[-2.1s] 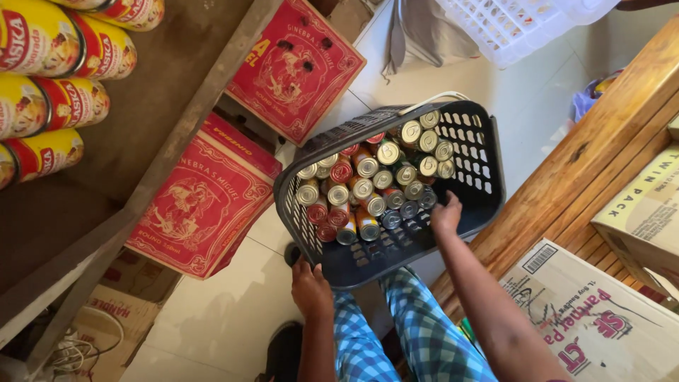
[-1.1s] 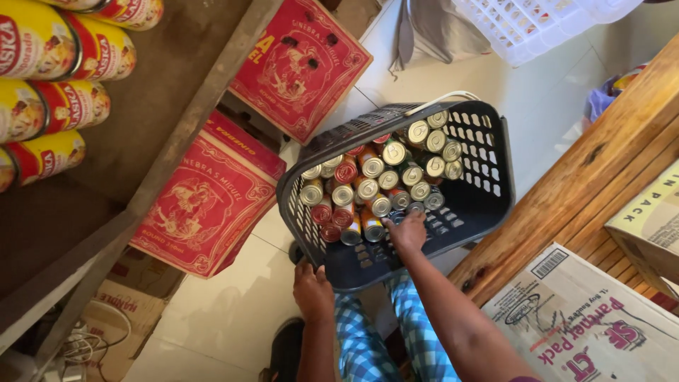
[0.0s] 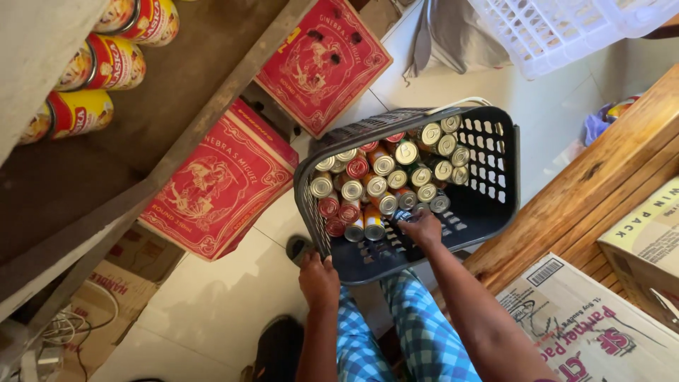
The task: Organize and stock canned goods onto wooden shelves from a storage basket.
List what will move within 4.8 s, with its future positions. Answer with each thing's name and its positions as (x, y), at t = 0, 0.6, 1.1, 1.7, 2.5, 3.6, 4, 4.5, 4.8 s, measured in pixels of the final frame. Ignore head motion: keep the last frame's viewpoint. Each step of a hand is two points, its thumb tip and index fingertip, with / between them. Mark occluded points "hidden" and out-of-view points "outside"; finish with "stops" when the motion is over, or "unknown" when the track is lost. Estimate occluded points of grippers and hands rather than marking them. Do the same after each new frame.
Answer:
green label can: (420, 176) (420, 176) (420, 176) (427, 179) (434, 191) (423, 174) stops
orange and red label can: (375, 186) (375, 186) (375, 186) (375, 186) (375, 186) (375, 186) (378, 189) (356, 172) (366, 181)
right hand: (400, 224)/(415, 218) (406, 228)/(416, 217) (431, 191)/(445, 183) (420, 190)/(440, 170) (448, 198)/(446, 193) (416, 184)/(434, 161) (373, 190)/(382, 166) (360, 183)/(371, 162) (377, 181)/(380, 173)

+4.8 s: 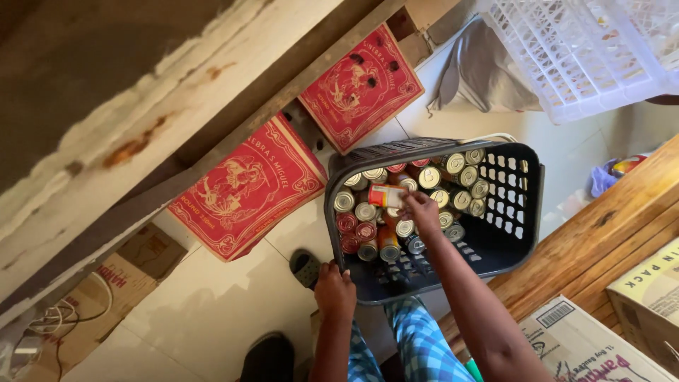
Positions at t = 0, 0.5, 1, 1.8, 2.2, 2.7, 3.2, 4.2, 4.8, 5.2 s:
blue Uni Pak squid can: (453, 231) (453, 231) (453, 231) (453, 231) (452, 230) (453, 226) (450, 224) (454, 243) (429, 277) (423, 273)
orange and red label can: (387, 196) (396, 206) (392, 191) (400, 201) (400, 201) (400, 201) (400, 201) (400, 201) hidden hidden
left hand: (348, 272)/(339, 267) (346, 272)/(338, 269) (348, 267)/(340, 263) (350, 259)/(339, 253) (350, 258)/(341, 254) (350, 259)/(341, 257) (350, 262)/(342, 261) (357, 264)/(334, 244) (436, 327)/(421, 281) (432, 338)/(413, 295)
right hand: (402, 195)/(405, 190) (418, 198)/(400, 220) (389, 198)/(411, 200) (439, 211)/(440, 199) (458, 238)/(460, 225) (449, 229)/(471, 215) (452, 223)/(461, 216) (479, 275)/(491, 242) (489, 335)/(482, 274) (484, 327)/(474, 266)

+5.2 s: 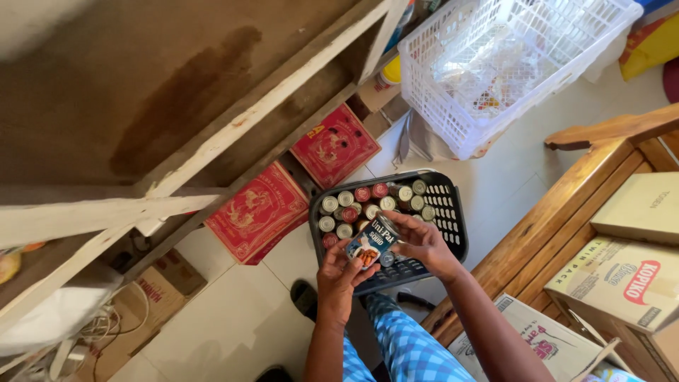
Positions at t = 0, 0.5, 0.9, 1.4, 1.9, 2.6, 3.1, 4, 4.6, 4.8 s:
blue Uni Pak squid can: (371, 242) (357, 252) (314, 267) (246, 308) (195, 328) (206, 306) (219, 257) (243, 254) (233, 269) (214, 247)
left hand: (360, 259)/(352, 242) (356, 275)/(339, 247) (317, 292)/(300, 264) (256, 337)/(236, 300) (225, 350)/(209, 295) (221, 334)/(217, 277) (233, 289)/(225, 241) (245, 301)/(235, 257) (222, 337)/(210, 304) (233, 249)/(216, 224)
right hand: (396, 253)/(386, 217) (384, 245)/(378, 227) (340, 270)/(331, 236) (282, 304)/(267, 277) (223, 328)/(203, 305) (215, 323)/(212, 256) (218, 293)/(215, 225) (242, 284)/(246, 226) (237, 306)/(246, 234) (258, 294)/(261, 227)

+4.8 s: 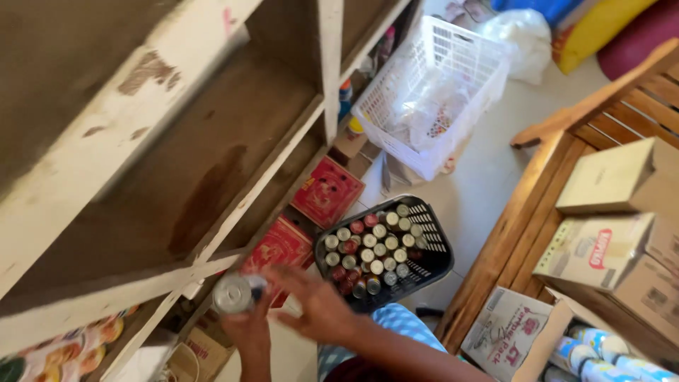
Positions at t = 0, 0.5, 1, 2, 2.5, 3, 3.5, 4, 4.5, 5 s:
blue Uni Pak squid can: (238, 294) (167, 210) (180, 199) (194, 211) (196, 211) (216, 213) (212, 210) (225, 213) (221, 206) (254, 245)
left hand: (253, 293)/(237, 276) (196, 199)/(159, 200) (209, 194)/(168, 197) (212, 209)/(173, 211) (214, 207)/(181, 210) (233, 213)/(206, 202) (235, 210)/(210, 198) (246, 213)/(223, 201) (239, 205)/(217, 195) (275, 245)/(247, 236)
right hand: (275, 319)/(265, 267) (308, 286)/(300, 267) (275, 187)/(245, 162) (282, 218)/(243, 180) (282, 221)/(251, 177) (298, 202)/(268, 170) (272, 205)/(274, 163) (277, 201)/(285, 169) (255, 235)/(255, 192) (339, 297)/(325, 278)

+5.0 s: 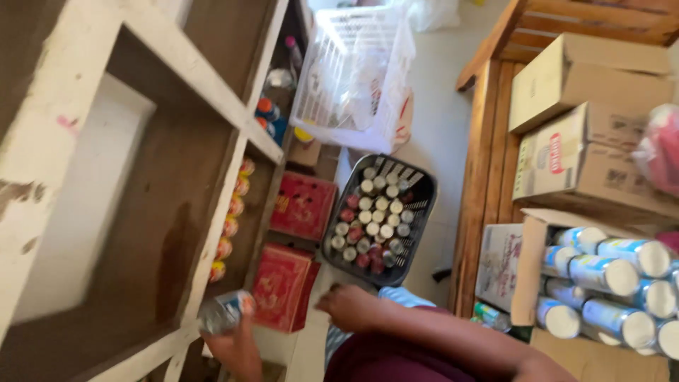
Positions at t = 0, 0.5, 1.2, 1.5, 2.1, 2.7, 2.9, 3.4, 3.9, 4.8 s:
blue Uni Pak squid can: (225, 312) (285, 333) (269, 358) (269, 360) (281, 342) (297, 348) outside outside outside outside
left hand: (245, 302)/(217, 304) (303, 324)/(274, 324) (290, 350)/(258, 349) (290, 353)/(257, 351) (304, 335)/(271, 332) (319, 343)/(285, 332) (304, 381)/(266, 372) outside outside outside
right hand: (333, 324)/(314, 310) (354, 309)/(334, 298) (419, 231)/(400, 221) (415, 229)/(394, 216) (324, 326)/(293, 305) (302, 381)/(279, 332) outside/(259, 375) outside outside outside

